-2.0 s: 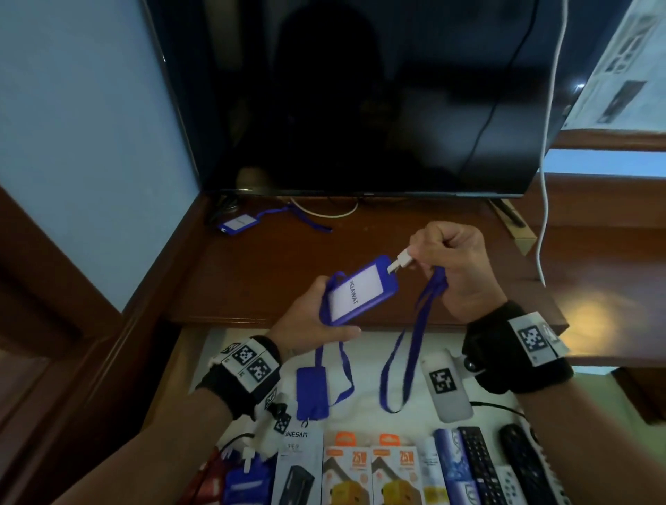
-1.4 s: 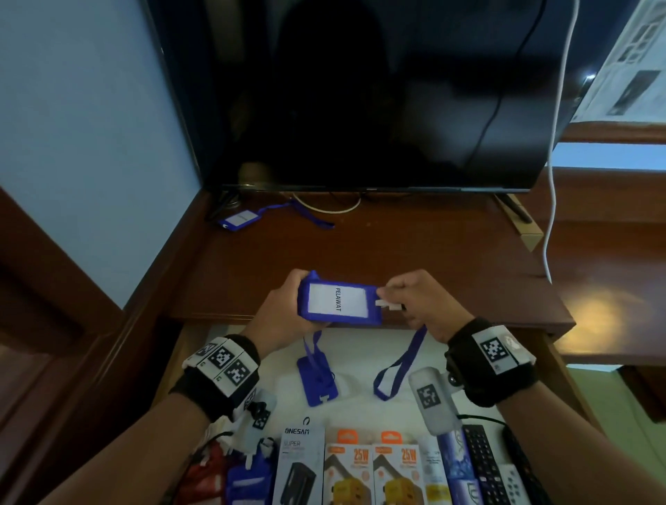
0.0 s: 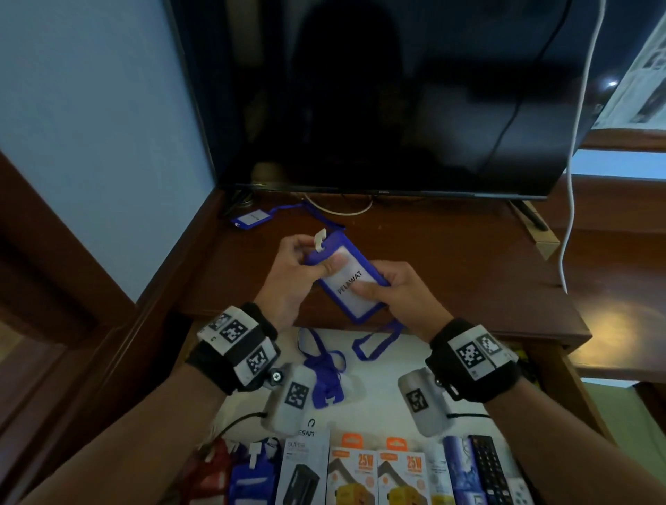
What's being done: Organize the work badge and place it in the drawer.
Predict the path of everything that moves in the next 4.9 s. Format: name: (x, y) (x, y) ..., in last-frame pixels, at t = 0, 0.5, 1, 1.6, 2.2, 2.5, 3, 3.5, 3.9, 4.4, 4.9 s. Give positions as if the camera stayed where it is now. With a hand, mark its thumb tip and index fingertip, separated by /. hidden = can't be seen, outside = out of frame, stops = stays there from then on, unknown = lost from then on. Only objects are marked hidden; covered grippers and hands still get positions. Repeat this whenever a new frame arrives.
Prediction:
blue work badge with lanyard: (349, 278) (362, 283) (338, 258) (355, 392) (336, 280) (334, 304) (333, 320) (286, 290) (227, 430) (192, 503) (208, 490)
blue work badge with lanyard: (326, 382) (326, 382) (326, 382) (326, 382) (326, 382) (326, 382) (326, 382) (326, 382) (326, 382) (319, 380) (305, 371)
left hand: (342, 257)/(321, 237) (339, 288)/(321, 285) (319, 265)/(319, 272) (327, 362)/(332, 365) (315, 291)/(322, 288) (313, 312)/(311, 317) (300, 317)/(321, 299) (273, 299)/(285, 286) (213, 416)/(207, 420) (202, 470)/(202, 465) (260, 419)/(263, 395)
right hand: (352, 283)/(348, 283) (366, 272)/(363, 284) (349, 293)/(351, 302) (340, 339)/(347, 347) (323, 331)/(331, 351) (314, 318)/(323, 338) (334, 289)/(337, 305) (285, 304)/(281, 306) (325, 373)/(327, 376) (322, 395)/(334, 394) (322, 372)/(317, 374)

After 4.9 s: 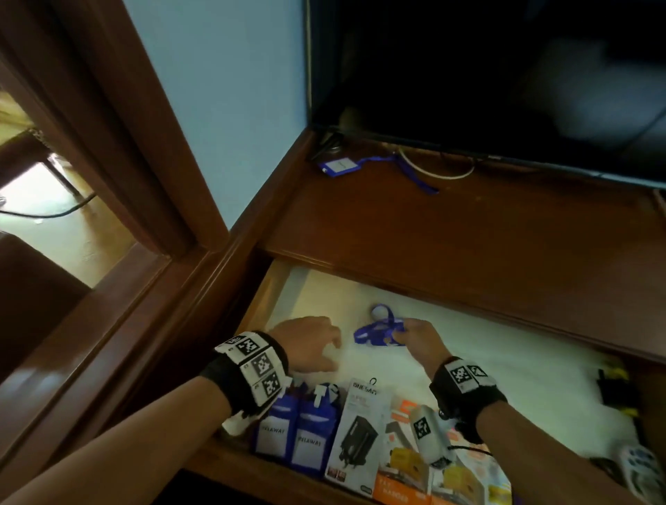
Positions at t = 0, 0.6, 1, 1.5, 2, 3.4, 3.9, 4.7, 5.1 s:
blue work badge with lanyard: (383, 332) (524, 292) (618, 345) outside outside outside outside (588, 375) (460, 304)
left hand: (338, 367)/(339, 345) (512, 328)/(519, 282) (626, 300)/(638, 294) outside (630, 294)/(631, 229) outside/(650, 357) (594, 289)/(589, 283) (523, 335)/(527, 323) (401, 288)/(410, 284)
right hand: (397, 337)/(393, 338) (537, 247)/(537, 259) outside outside outside (657, 352)/outside (591, 341)/(609, 375) (534, 330)/(539, 351) (426, 304)/(432, 317)

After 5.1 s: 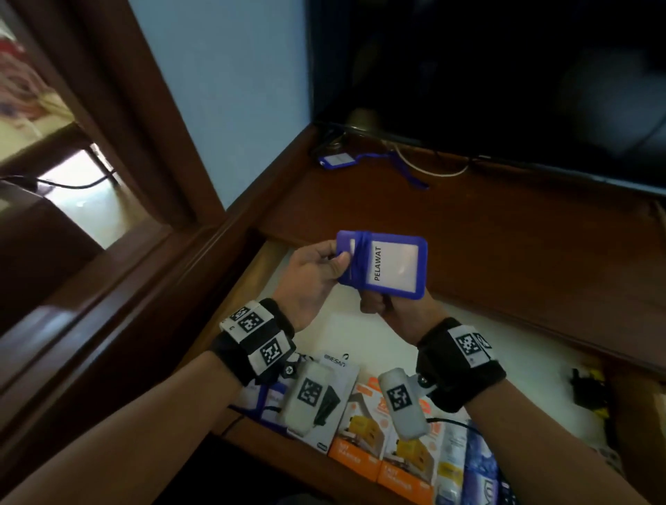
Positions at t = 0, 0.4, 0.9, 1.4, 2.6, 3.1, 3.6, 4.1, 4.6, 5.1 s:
blue work badge with lanyard: (383, 263) (327, 278) (273, 370) (280, 389) (286, 392) stops
blue work badge with lanyard: (337, 160) (337, 160) (337, 160) (337, 160) (385, 223) (406, 287) (463, 351) (522, 376) (508, 384) (512, 365)
left hand: (346, 254)/(358, 254) (300, 270)/(306, 266) (278, 350)/(265, 349) (298, 367)/(289, 356) (327, 275)/(328, 278) (404, 299)/(400, 266) (470, 335)/(470, 307) (535, 419)/(543, 353) (551, 394)/(567, 392) (565, 378)/(580, 357)
right hand: (367, 270)/(371, 281) (323, 273)/(323, 283) (336, 236)/(329, 237) (321, 204)/(328, 179) (370, 239)/(357, 221) (423, 283)/(412, 263) (495, 318)/(481, 330) (554, 368)/(544, 366) (623, 414)/(609, 402) (604, 378)/(638, 359)

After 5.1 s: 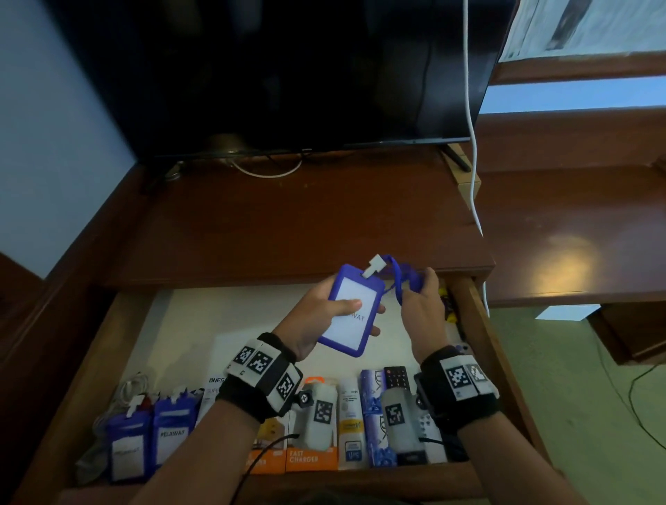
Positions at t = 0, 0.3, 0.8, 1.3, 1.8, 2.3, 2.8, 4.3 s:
blue work badge with lanyard: (351, 310) (350, 302) (351, 324) (352, 307) (356, 350) (354, 321) (338, 268) (349, 314)
left hand: (362, 302)/(370, 281) (360, 293)/(367, 273) (371, 317)/(375, 288) (358, 290)/(359, 266) (353, 322)/(365, 305) (342, 306)/(342, 298) (320, 270)/(318, 268) (328, 313)/(329, 310)
right hand: (407, 291)/(427, 267) (389, 281)/(373, 285) (390, 262)/(359, 278) (360, 292)/(352, 292) (351, 328)/(349, 335) (363, 316)/(360, 324) (358, 315)/(362, 331) (338, 338)/(344, 360)

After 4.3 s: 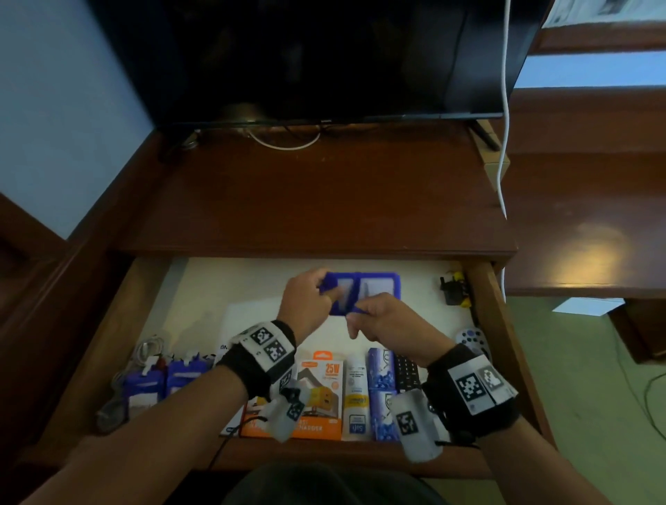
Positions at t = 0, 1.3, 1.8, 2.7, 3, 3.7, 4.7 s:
blue work badge with lanyard: (360, 293) (337, 300) (225, 330) (182, 362) (180, 378) (180, 378) hidden
wooden drawer with white lining: (307, 346) (307, 346) (307, 346) (307, 346) (307, 346) (300, 335) (309, 274)
left hand: (340, 289)/(341, 285) (282, 296)/(293, 285) (156, 329)/(158, 330) (185, 394)/(189, 369) (230, 483)/(238, 433) (230, 435)/(242, 400) (261, 266)/(275, 217)
right hand: (349, 314)/(353, 335) (309, 300)/(301, 306) (296, 346)/(287, 359) (300, 444)/(304, 448) (279, 476)/(296, 440) (298, 438)/(291, 405) (313, 267)/(303, 210)

